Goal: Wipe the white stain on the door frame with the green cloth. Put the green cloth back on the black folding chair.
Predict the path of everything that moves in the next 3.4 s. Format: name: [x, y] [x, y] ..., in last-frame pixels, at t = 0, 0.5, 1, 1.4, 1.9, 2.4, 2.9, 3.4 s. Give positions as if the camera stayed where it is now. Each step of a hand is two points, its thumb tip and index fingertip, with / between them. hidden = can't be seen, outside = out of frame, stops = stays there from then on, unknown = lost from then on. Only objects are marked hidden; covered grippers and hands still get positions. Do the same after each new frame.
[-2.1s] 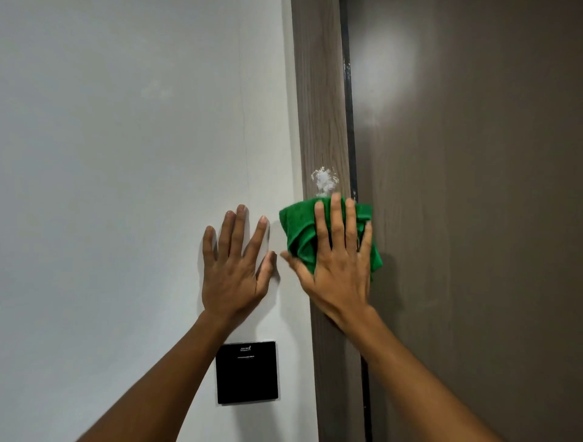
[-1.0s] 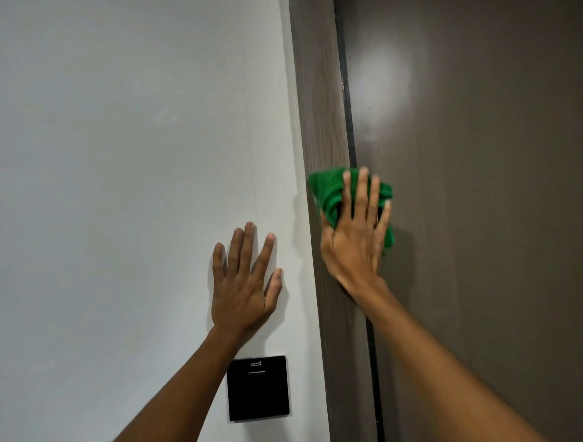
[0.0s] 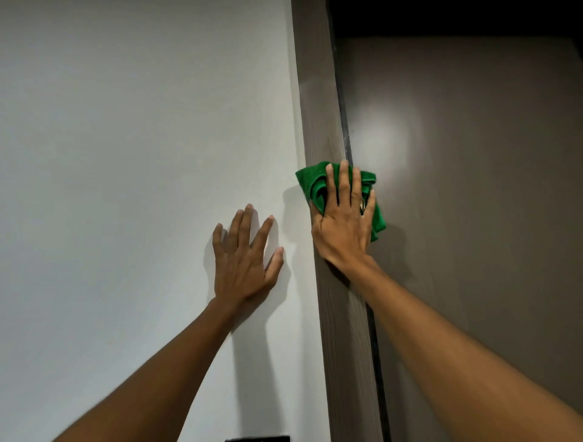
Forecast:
green cloth: [341, 197] [336, 123] [324, 145] [340, 311] [344, 369] outside outside hidden
left hand: [279, 249]/[267, 218] [277, 206]/[266, 175] [276, 228]/[264, 194] [272, 357]/[262, 319] [322, 348]/[304, 325] outside/[425, 416] outside unknown
right hand: [316, 204]/[334, 166] [311, 122]/[335, 91] [299, 155]/[312, 120] [312, 322]/[333, 286] [347, 339]/[355, 302] outside/[491, 437] outside unknown

